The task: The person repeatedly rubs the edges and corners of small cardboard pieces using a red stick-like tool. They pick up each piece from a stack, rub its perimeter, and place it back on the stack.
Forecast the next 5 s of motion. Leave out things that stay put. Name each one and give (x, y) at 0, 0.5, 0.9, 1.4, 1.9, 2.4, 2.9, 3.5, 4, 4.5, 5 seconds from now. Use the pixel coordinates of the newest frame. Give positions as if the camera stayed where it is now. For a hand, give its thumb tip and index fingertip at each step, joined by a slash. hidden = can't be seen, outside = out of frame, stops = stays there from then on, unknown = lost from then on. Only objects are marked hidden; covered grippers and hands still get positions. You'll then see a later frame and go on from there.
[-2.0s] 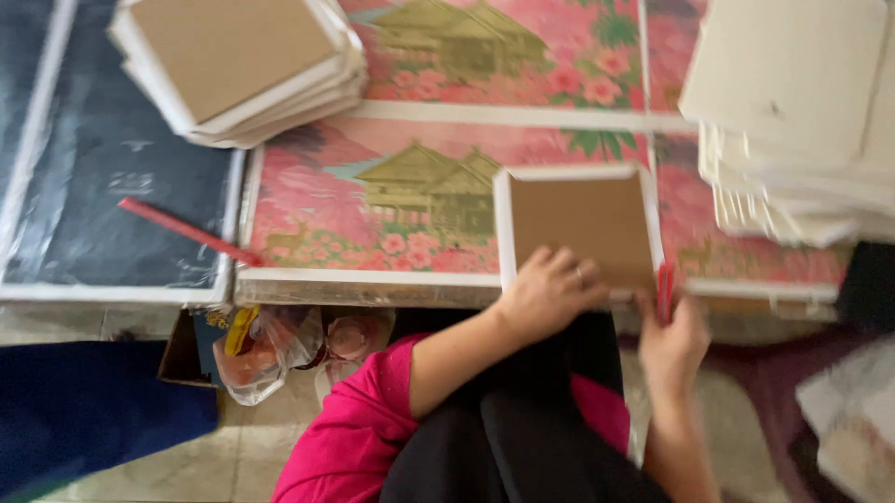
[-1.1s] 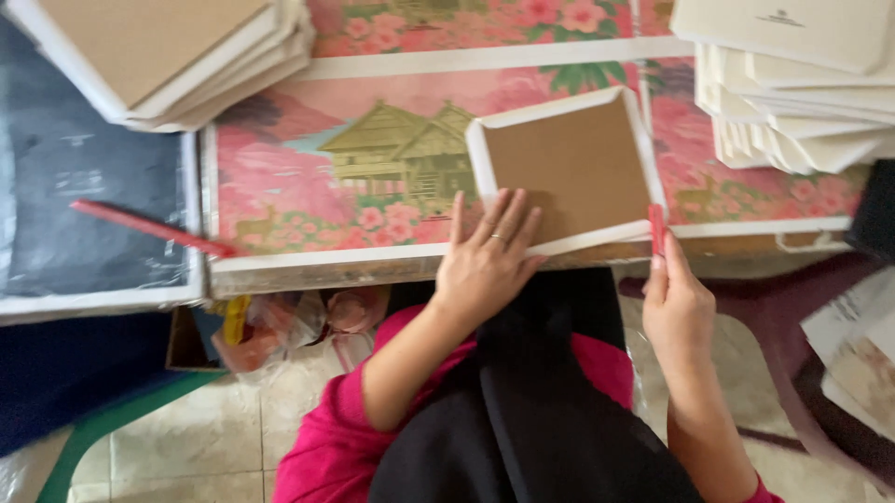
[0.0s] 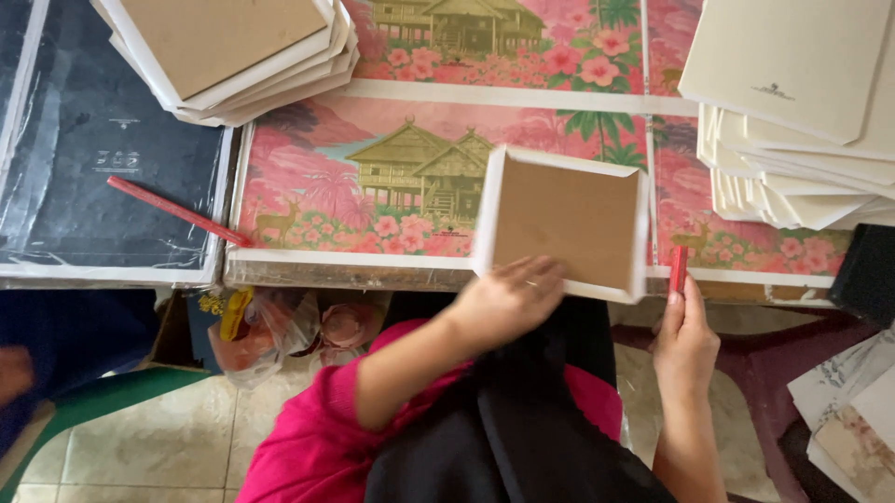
red stick tool: (678, 271) (682, 278) (678, 280) (776, 313) (615, 273) (799, 255) (731, 281) (742, 287) (726, 317) (641, 314) (688, 294)
cream-covered cardboard piece: (565, 224) (551, 224) (475, 125) (559, 282) (537, 271) (766, 97) (790, 100) stops
cream-covered cardboard piece: hidden hidden hidden (219, 20) (219, 20) (219, 20) (221, 41) (351, 64) (561, 211) (580, 231) (587, 218)
left hand: (553, 290)/(560, 286) (540, 295)/(547, 291) (386, 171)/(382, 157) (503, 233)/(518, 221) (504, 243)/(516, 236) (388, 146)/(394, 144) (268, 77)/(264, 65) (200, 25)/(181, 27) (516, 267)/(522, 234) (572, 289)/(574, 264) (595, 311)/(636, 261)
right hand: (677, 297)/(686, 276) (666, 298)/(688, 277) (662, 298)/(680, 278) (730, 317)/(719, 278) (583, 296)/(590, 256) (850, 199)/(846, 227) (697, 270)/(689, 263) (706, 272)/(702, 266) (698, 302)/(693, 289) (628, 298)/(626, 293) (649, 282)/(667, 262)

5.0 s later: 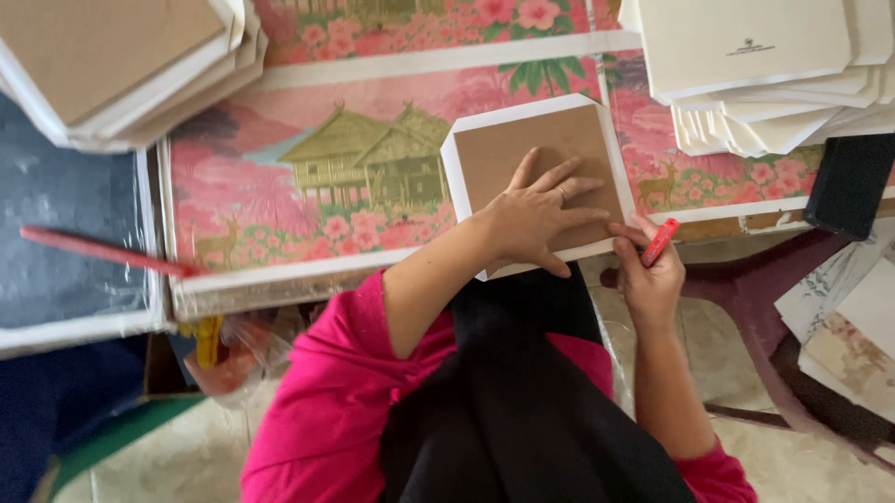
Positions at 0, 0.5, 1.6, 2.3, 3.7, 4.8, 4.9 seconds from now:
red stick tool: (657, 243) (590, 238) (471, 272) (552, 267) (616, 211) (632, 200) (629, 209)
cream-covered cardboard piece: (538, 184) (546, 154) (557, 152) (523, 190) (523, 163) stops
left hand: (567, 276)/(601, 216) (568, 234)/(609, 186) (531, 148)/(532, 118) (518, 279)/(551, 267) (554, 197)/(573, 190) (466, 194)/(484, 180) (531, 195)/(538, 165)
right hand: (616, 237)/(632, 213) (591, 262)/(592, 229) (484, 289)/(474, 263) (572, 273)/(567, 243) (628, 247)/(623, 205) (637, 227)/(642, 200) (634, 237)/(642, 208)

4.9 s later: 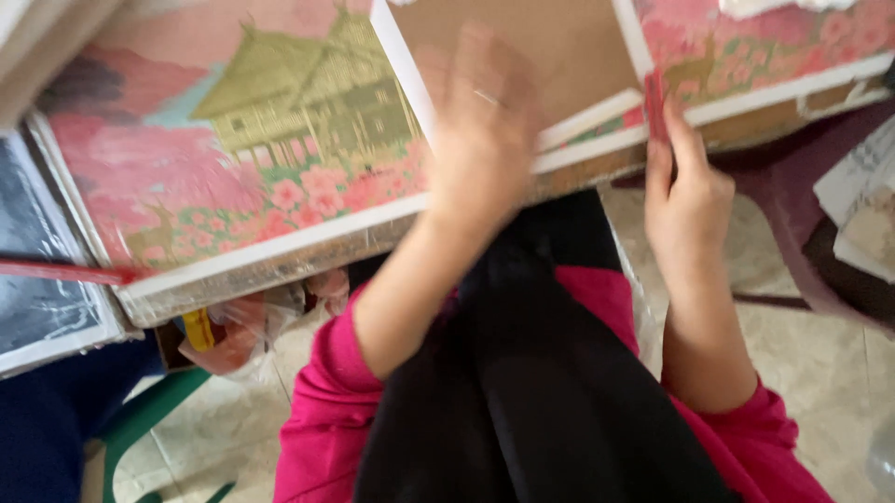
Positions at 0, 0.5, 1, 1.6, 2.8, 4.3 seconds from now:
red stick tool: (654, 108) (710, 130) (704, 168) outside (663, 83) (663, 166)
cream-covered cardboard piece: (515, 59) (362, 18) (556, 224) outside hidden hidden
cream-covered cardboard piece: hidden outside outside outside outside (476, 171)
left hand: (522, 110)/(528, 66) (261, 117)/(271, 91) (488, 227)/(504, 195) (397, 182)/(399, 157) (10, 7)/outside (462, 165)/(450, 135)
right hand: (661, 144)/(672, 104) (675, 157)/(673, 160) (658, 225)/(666, 136) outside (632, 119)/(620, 126) (637, 178)/(647, 149)

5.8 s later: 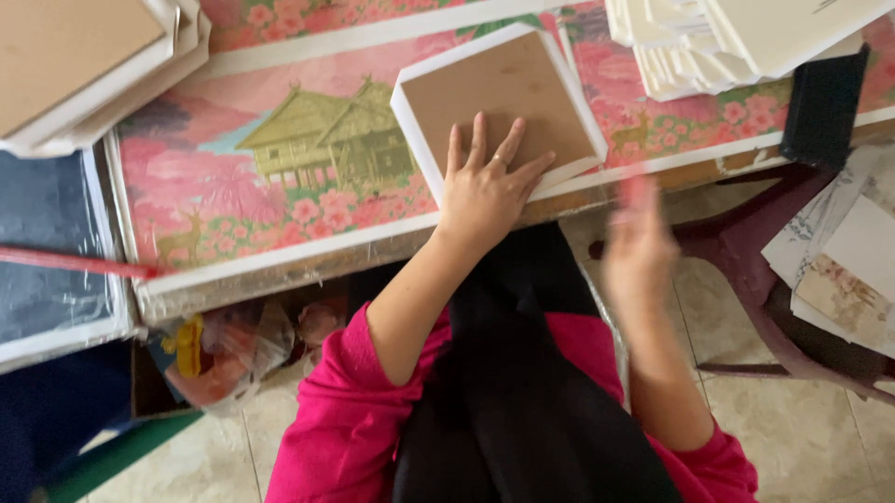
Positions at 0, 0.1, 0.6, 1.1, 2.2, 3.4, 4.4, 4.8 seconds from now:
red stick tool: (635, 196) (546, 208) (611, 161) (475, 225) (567, 232) (596, 171) (616, 166) (632, 195)
cream-covered cardboard piece: (499, 119) (498, 118) (499, 114) (500, 113) (490, 158) (485, 121) (477, 103) (290, 44)
left hand: (542, 172)/(550, 154) (538, 167)/(546, 146) (488, 208)/(477, 166) (473, 152)/(466, 142) (518, 226)/(530, 218) (481, 211)/(472, 166) (531, 202)/(507, 164) (263, 161)/(242, 136)
right hand: (616, 213)/(647, 183) (551, 242)/(554, 208) (617, 195)/(622, 162) (488, 255)/(483, 221) (545, 235)/(549, 219) (595, 200)/(604, 171) (611, 192)/(626, 168) (594, 206)/(606, 204)

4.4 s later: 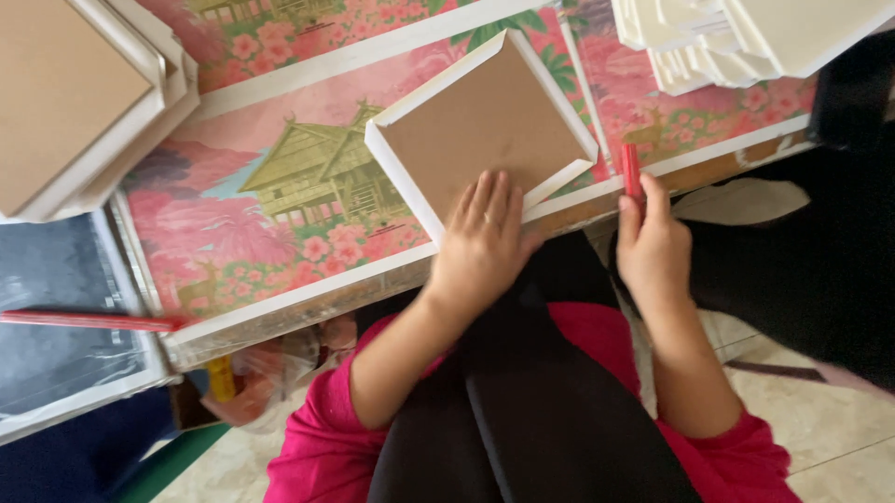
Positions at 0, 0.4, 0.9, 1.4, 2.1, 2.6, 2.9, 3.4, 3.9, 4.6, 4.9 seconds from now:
red stick tool: (631, 173) (649, 205) (710, 170) (772, 186) (727, 186) (696, 199) (717, 207) (725, 189) (665, 246) (502, 340) (642, 252)
cream-covered cardboard piece: (481, 140) (284, 104) (520, 223) outside outside stops
cream-covered cardboard piece: (59, 91) (59, 91) (59, 91) (59, 91) (66, 108) (452, 183) (363, 64) (424, 127) (537, 193) (499, 184) (499, 202)
left hand: (544, 229)/(517, 192) (270, 230)/(247, 207) (419, 236)/(430, 214) (380, 206)/(365, 168) (156, 160)/(148, 113) (432, 257)/(458, 246) (312, 148)/(275, 140) (339, 187)/(328, 189) (551, 289)/(559, 271) (583, 195)/(609, 169) (609, 255)/(596, 174)
right hand: (627, 201)/(642, 174) (610, 218)/(622, 215) (675, 205)/(678, 152) (881, 76)/outside (694, 198)/(689, 196) (659, 212)/(661, 199) (677, 215)/(679, 205) (695, 200)/(682, 191) (652, 255)/(646, 241) (505, 327)/(509, 295) (619, 270)/(613, 254)

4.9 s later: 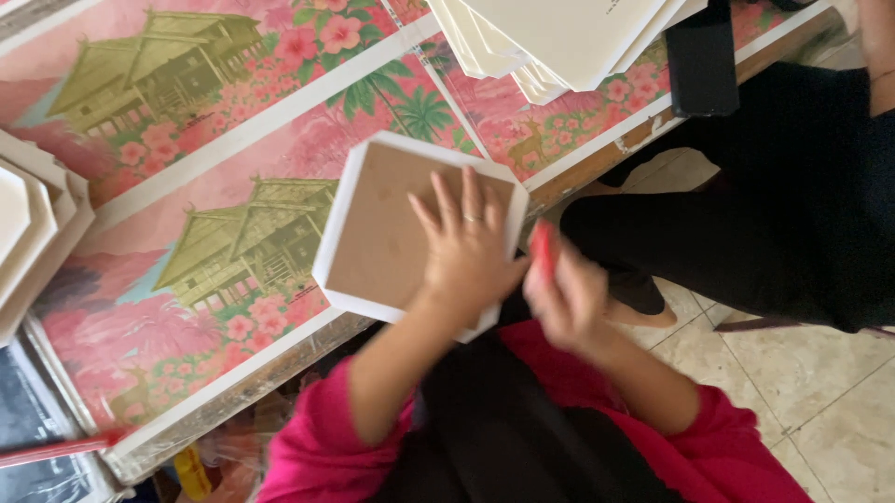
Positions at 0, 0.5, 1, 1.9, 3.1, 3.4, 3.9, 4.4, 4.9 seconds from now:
red stick tool: (543, 254) (493, 217) (465, 239) (483, 216) (482, 279) (555, 227) (591, 199) (556, 244) hidden
cream-covered cardboard piece: (420, 235) (392, 191) (392, 179) (368, 175) (376, 178) (391, 219) (190, 171) (369, 200) (461, 239)
left hand: (526, 262)/(491, 190) (463, 230)/(475, 178) (442, 258)/(442, 188) (389, 264)/(383, 231) (420, 273)/(396, 231) (446, 299)/(453, 251) (191, 211)/(196, 232) (421, 228)/(426, 217) (543, 249)/(544, 231)
right hand: (528, 276)/(517, 263) (504, 249)/(496, 216) (484, 262)/(468, 226) (482, 245)/(467, 212) (490, 300)/(488, 286) (539, 238)/(548, 224) (575, 218)/(579, 202) (552, 250)/(544, 231) (521, 252)/(546, 221)

